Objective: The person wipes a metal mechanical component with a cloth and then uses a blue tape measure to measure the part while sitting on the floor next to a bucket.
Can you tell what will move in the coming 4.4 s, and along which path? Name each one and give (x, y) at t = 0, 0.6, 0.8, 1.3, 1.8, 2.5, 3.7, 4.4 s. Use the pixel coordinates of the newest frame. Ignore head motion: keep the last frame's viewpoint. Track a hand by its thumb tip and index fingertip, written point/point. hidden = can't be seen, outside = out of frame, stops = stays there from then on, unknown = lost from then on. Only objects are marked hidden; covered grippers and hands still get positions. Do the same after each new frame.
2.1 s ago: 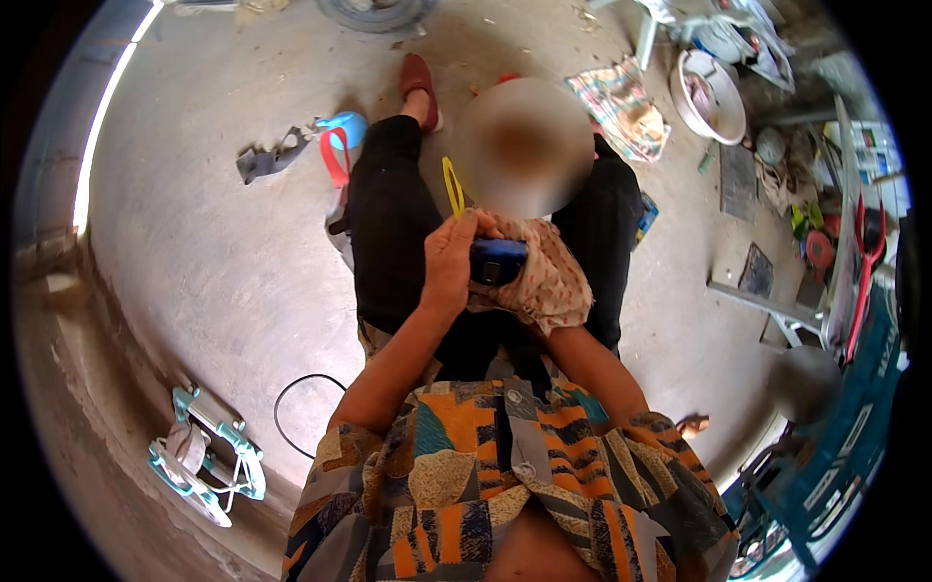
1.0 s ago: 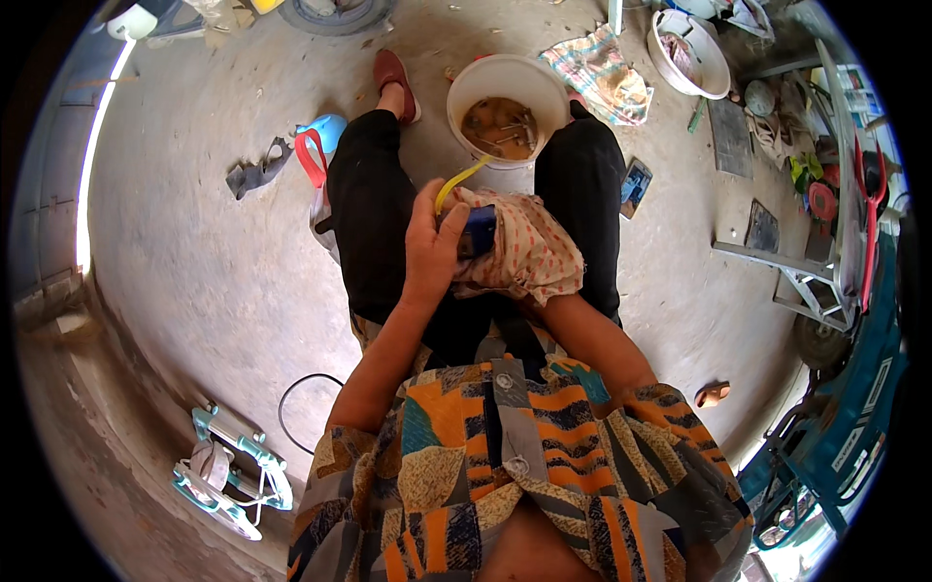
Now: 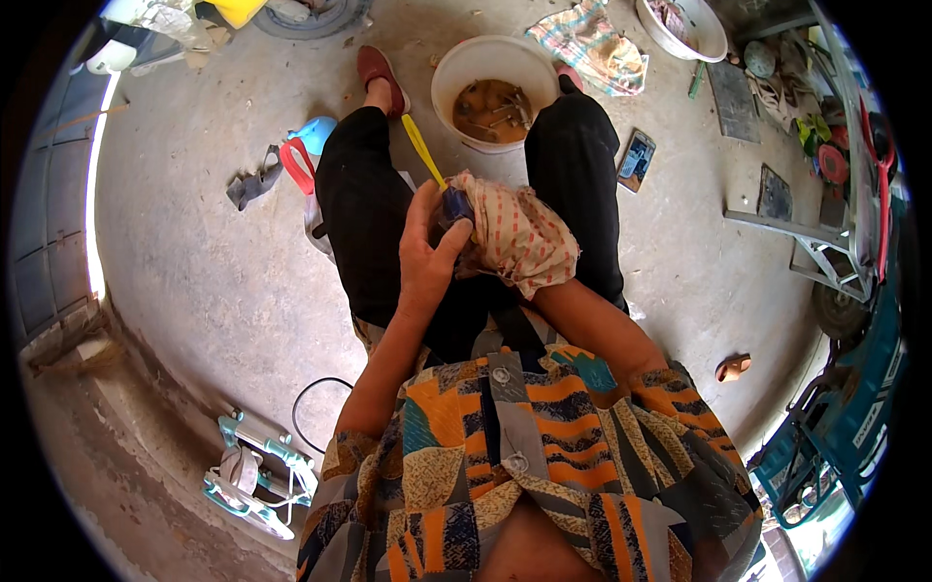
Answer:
left hand: (461, 224)/(434, 186) (453, 224)/(443, 190) (461, 223)/(446, 193) (456, 217)/(457, 197) (452, 215)/(453, 188) (446, 211)/(464, 197) (430, 206)/(453, 203) (478, 226)/(444, 190)
right hand: (464, 247)/(463, 185) (477, 221)/(478, 176) (473, 228)/(474, 180) (461, 248)/(472, 182) (462, 247)/(472, 185) (470, 224)/(468, 186) (484, 232)/(486, 183) (446, 240)/(442, 177)

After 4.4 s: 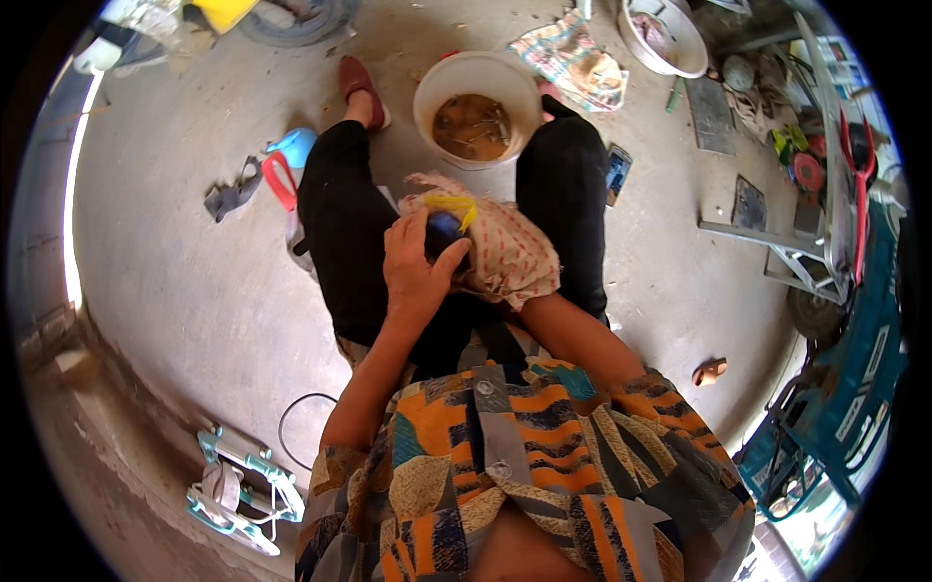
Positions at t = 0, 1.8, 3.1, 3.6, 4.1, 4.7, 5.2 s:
blue tape measure with yellow strap: (444, 236) (444, 254) (439, 251) (408, 256) (431, 248) (436, 263) (437, 267)
left hand: (459, 246)/(426, 210) (418, 216)/(412, 198) (461, 262)/(439, 219) (369, 236)/(405, 218) (442, 256)/(430, 215) (448, 270)/(435, 232) (445, 278)/(437, 240)
right hand: (428, 260)/(423, 198) (434, 268)/(432, 219) (442, 233)/(449, 198) (463, 207)/(445, 202) (437, 264)/(440, 215) (431, 264)/(425, 210) (436, 263)/(434, 216)

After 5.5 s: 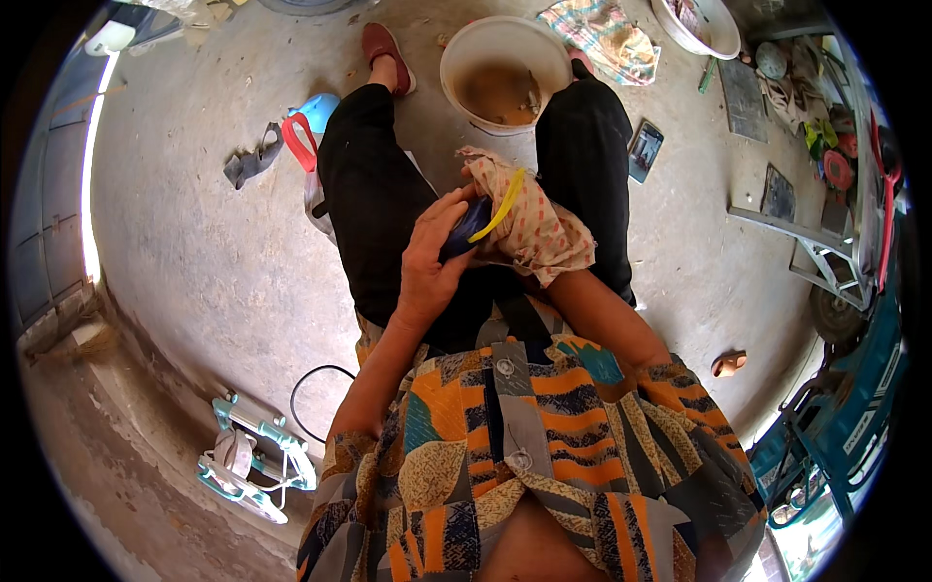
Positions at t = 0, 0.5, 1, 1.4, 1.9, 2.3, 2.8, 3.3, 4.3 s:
blue tape measure with yellow strap: (466, 228) (479, 224) (474, 223) (455, 216) (429, 213) (443, 211) (446, 206) (396, 210) (459, 213)
left hand: (469, 247)/(463, 204) (471, 242)/(478, 201) (476, 240)/(471, 200) (463, 227)/(453, 194) (443, 217)/(425, 196) (459, 222)/(436, 194) (463, 221)/(442, 189) (420, 219)/(396, 197) (466, 229)/(452, 202)
right hand: (467, 217)/(464, 176) (492, 191)/(476, 163) (479, 203)/(467, 178) (459, 233)/(459, 188) (444, 231)/(443, 184) (454, 238)/(452, 191) (469, 220)/(469, 172) (511, 186)/(499, 160) (447, 240)/(435, 183)

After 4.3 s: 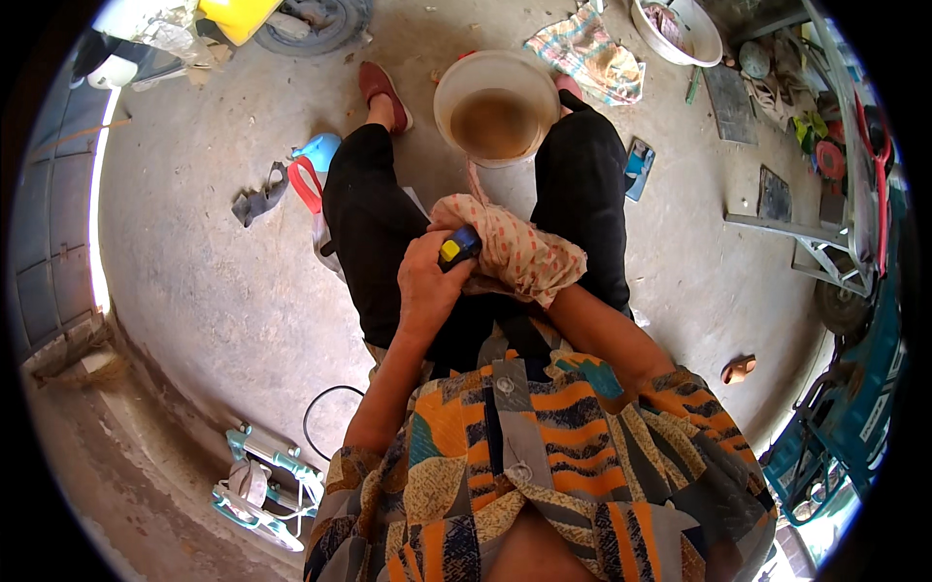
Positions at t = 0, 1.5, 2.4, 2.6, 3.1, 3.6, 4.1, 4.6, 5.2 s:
blue tape measure with yellow strap: (460, 247) (466, 256) (477, 251) (470, 249) (478, 253) (470, 250) (481, 232) (492, 241) (502, 242)
beige cloth with red dashes: (520, 247) (527, 254) (535, 256) (534, 257) (527, 252) (533, 255) (539, 254) (545, 256) (548, 254)
left hand: (467, 263)/(453, 237) (476, 265)/(459, 246) (484, 268)/(472, 239) (475, 268)/(465, 241) (475, 263)/(474, 238) (460, 230)/(459, 218) (496, 241)/(467, 203) (512, 257)/(485, 208) (516, 263)/(496, 215)
right hand: (450, 273)/(436, 220) (454, 259)/(447, 215) (463, 282)/(463, 236) (459, 278)/(450, 221) (456, 246)/(455, 211) (460, 271)/(461, 217) (466, 257)/(467, 210) stops

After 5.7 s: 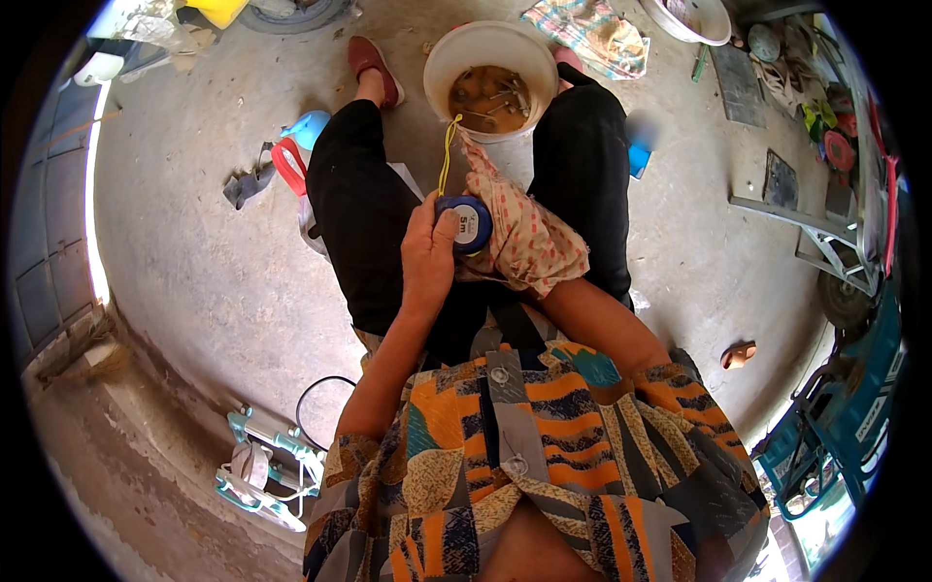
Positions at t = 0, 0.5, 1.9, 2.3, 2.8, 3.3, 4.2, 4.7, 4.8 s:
blue tape measure with yellow strap: (465, 226) (463, 226) (270, 274) (298, 204) hidden hidden hidden hidden hidden
beige cloth with red dashes: (529, 233) (531, 232) (515, 242) (512, 234) (500, 233) (507, 232) (518, 228) stops
left hand: (453, 214)/(443, 197) (495, 237)/(435, 193) (251, 265)/(268, 252) (309, 194)/(309, 199) (303, 202)/(303, 191) (319, 239)/(311, 224) (447, 201)/(444, 194) (504, 137)/(506, 125) (514, 138)/(518, 129)
right hand: (454, 231)/(456, 185) (463, 231)/(463, 188) (466, 242)/(467, 197) (490, 196)/(460, 195) (492, 186)/(458, 192) (496, 194)/(467, 194) (508, 193)/(490, 180) (515, 194)/(517, 182) (523, 190)/(524, 182)

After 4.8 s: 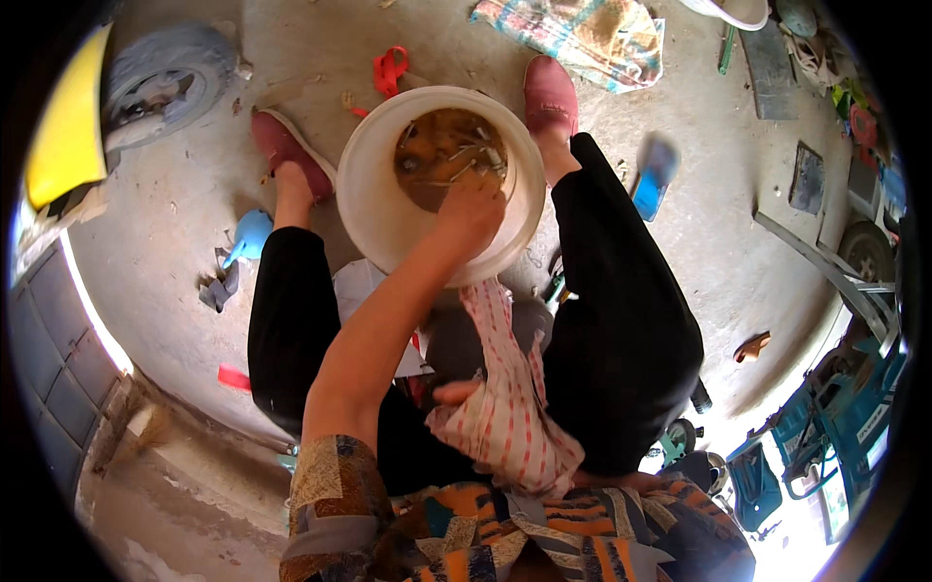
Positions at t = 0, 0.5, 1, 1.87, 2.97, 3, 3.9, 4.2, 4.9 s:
beige cloth with red dashes: (504, 415) (516, 392) (494, 403) (458, 411) (446, 390) (447, 388) (435, 423) (435, 399) (429, 398)
cylindrical metal part: hidden hidden (425, 235) (380, 427) (426, 415) (426, 412) hidden hidden (402, 419)
left hand: (490, 219)/(494, 200) (489, 177)/(493, 164) (408, 220)/(407, 213) (404, 431)/(398, 422) (437, 420)/(431, 414) (436, 416)/(433, 410) (424, 426)/(446, 429) (393, 422)/(403, 420) (372, 418)/(374, 405)
right hand: (505, 355)/(507, 324) (528, 308)/(527, 287) (476, 347)/(469, 324) (448, 406)/(421, 380) (456, 361)/(430, 366) (457, 359)/(434, 366) (421, 414)/(414, 425) (424, 387)/(412, 399) (418, 378)/(410, 388)

